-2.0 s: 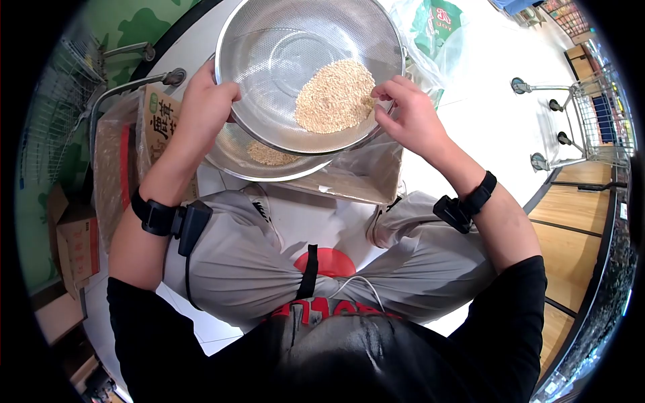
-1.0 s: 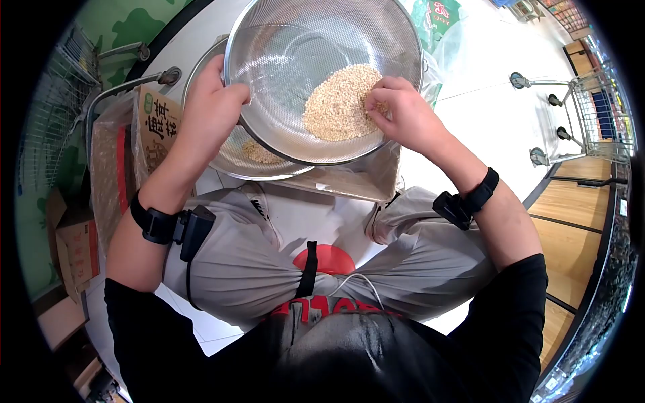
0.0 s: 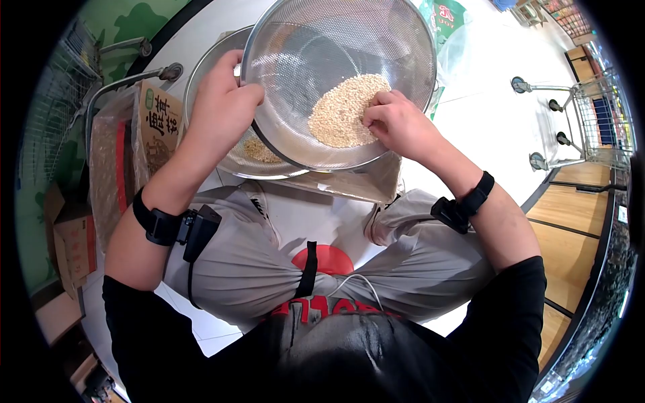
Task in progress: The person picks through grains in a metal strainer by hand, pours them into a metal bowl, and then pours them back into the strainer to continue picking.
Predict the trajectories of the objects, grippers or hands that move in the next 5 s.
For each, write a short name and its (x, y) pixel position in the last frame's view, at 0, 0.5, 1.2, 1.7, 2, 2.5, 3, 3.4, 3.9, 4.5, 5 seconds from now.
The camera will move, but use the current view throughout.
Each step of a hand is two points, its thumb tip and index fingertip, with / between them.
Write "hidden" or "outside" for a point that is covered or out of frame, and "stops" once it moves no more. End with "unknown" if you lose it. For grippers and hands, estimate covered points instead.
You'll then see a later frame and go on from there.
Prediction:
metal mesh strainer: (338, 78) (340, 83) (328, 79) (303, 70) (291, 64) (304, 70) (315, 74) (320, 78) (338, 83) (347, 86) (335, 127)
left hand: (258, 83)/(257, 55) (259, 85)/(260, 57) (252, 86)/(253, 63) (236, 86)/(237, 65) (228, 85)/(231, 65) (231, 92)/(234, 71) (236, 96)/(239, 71) (238, 100)/(244, 75) (262, 106)/(265, 82) (274, 102)/(274, 81) (202, 74)/(206, 84)
right hand: (376, 123)/(372, 119) (376, 131)/(372, 128) (370, 126)/(369, 120) (380, 126)/(379, 124) (393, 131)/(386, 129) (402, 107)/(401, 100) (407, 103)/(405, 94) (413, 92)/(419, 68) (410, 99)/(410, 96) (416, 93)/(413, 88) (418, 113)/(413, 106)

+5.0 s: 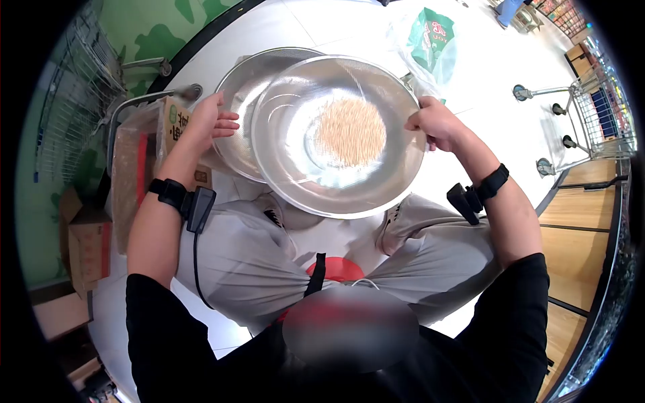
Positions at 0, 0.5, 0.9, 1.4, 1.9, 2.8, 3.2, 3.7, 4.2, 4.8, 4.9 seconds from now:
metal mesh strainer: (339, 136) (376, 108) (362, 98) (346, 125) (342, 132) (361, 115) (365, 98) (353, 112) (342, 128) (337, 117) (346, 111)
left hand: (223, 90)/(226, 100) (225, 96)/(229, 105) (227, 96)/(233, 102) (229, 97)/(232, 107) (228, 96)/(233, 103) (234, 99)/(238, 105) (233, 100)/(238, 106) (234, 98)/(241, 105) (239, 100)/(244, 106) stops
right hand: (411, 119)/(407, 113) (443, 112)/(432, 103) (430, 110)/(425, 101) (417, 120)/(415, 112) (416, 127)/(412, 119) (425, 118)/(423, 111) (427, 112)/(424, 108) (418, 118)/(416, 110) (418, 121)/(414, 115) (417, 115)/(413, 110) (416, 115)/(412, 109)

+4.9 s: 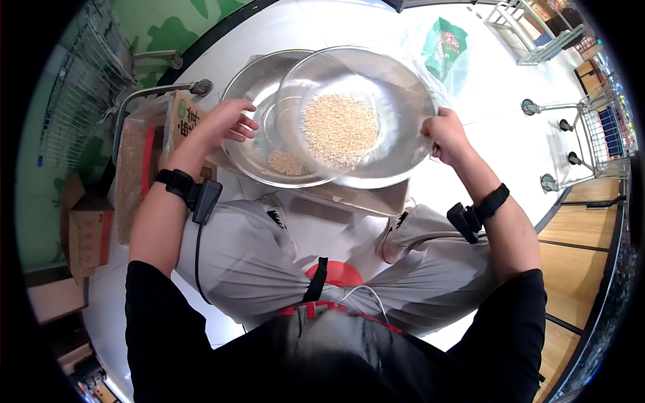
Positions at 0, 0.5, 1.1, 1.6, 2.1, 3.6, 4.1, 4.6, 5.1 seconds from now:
metal mesh strainer: (357, 117) (363, 133) (354, 142) (333, 128) (366, 122) (360, 134) (328, 135) (366, 129) (337, 134)
right hand: (425, 126)/(421, 120) (433, 127)/(425, 120) (426, 129)/(416, 118) (411, 124)/(404, 116) (433, 121)/(424, 112) (432, 126)/(420, 115) (415, 124)/(407, 114) (435, 121)/(425, 111) (422, 123)/(413, 115)

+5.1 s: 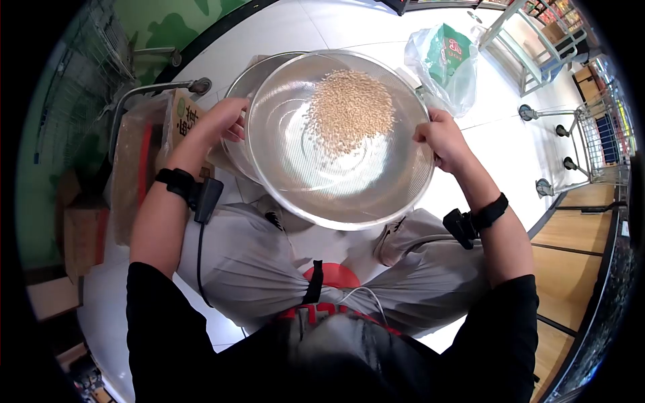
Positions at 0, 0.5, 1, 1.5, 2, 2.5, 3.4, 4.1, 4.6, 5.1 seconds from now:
metal mesh strainer: (340, 139) (367, 133) (331, 146) (357, 135) (328, 143) (372, 118) (351, 150) (342, 150) (357, 118) (341, 158)
left hand: (252, 102)/(253, 109) (252, 101)/(253, 110) (256, 103)/(257, 110) (249, 104)/(249, 109) (250, 103)/(256, 111) (248, 104)/(250, 111) (249, 104)/(249, 112) (245, 104)/(248, 117) stops
right hand: (425, 131)/(415, 122) (432, 128)/(423, 117) (415, 134)/(405, 124) (427, 123)/(416, 114) (418, 123)/(408, 113) (442, 120)/(431, 109) (428, 131)/(420, 121) (419, 130)/(405, 119) (432, 122)/(423, 112) (419, 135)/(407, 125)

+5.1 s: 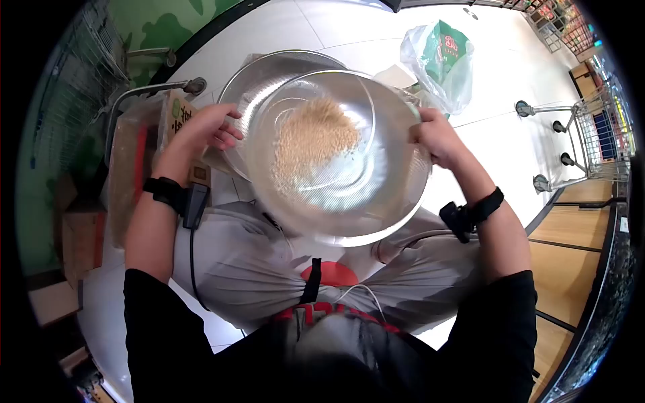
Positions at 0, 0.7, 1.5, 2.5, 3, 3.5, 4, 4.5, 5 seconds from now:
metal mesh strainer: (337, 157) (330, 122) (337, 128) (334, 135) (339, 134) (342, 131) (344, 126) (353, 111) (484, 55)
left hand: (236, 106)/(239, 114) (242, 91)/(260, 103) (253, 75)/(267, 101) (241, 87)/(248, 113) (245, 90)/(253, 118) (271, 94)/(281, 103) (265, 121)/(279, 107) (276, 75)/(284, 81) (280, 102)/(280, 114)
right hand: (415, 132)/(403, 122) (407, 118)/(403, 111) (417, 126)/(411, 120) (422, 134)/(413, 125) (429, 128)/(421, 121) (426, 124)/(419, 115) (428, 122)/(421, 119) (431, 125)/(427, 121) (515, 99)/(508, 98)

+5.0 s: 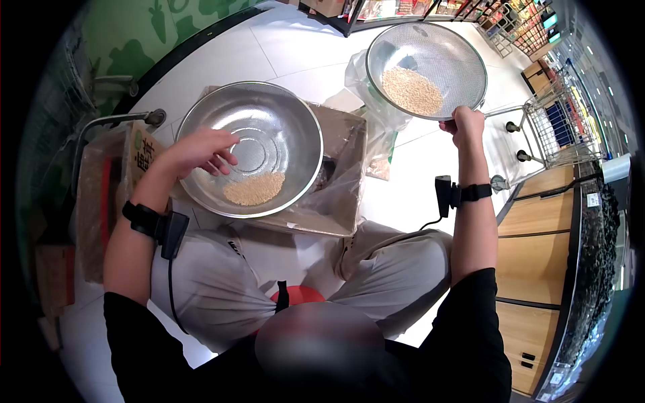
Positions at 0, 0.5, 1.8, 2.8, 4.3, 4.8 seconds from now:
metal mesh strainer: (426, 72) (433, 72) (403, 70) (304, 149) (344, 145) (330, 128)
large steel bowl: (250, 149) (250, 149) (251, 148) (227, 27) (203, 111) (235, 156)
left hand: (237, 133)/(237, 144) (229, 148)/(231, 150) (193, 157)/(190, 162) (156, 79)/(155, 74) (153, 157)/(152, 154) (186, 165)/(187, 168)
right hand: (457, 108)/(451, 108) (467, 96)/(473, 94) (457, 101)/(451, 94) (368, 150)/(365, 156) (405, 150)/(401, 150) (403, 140)/(397, 139)

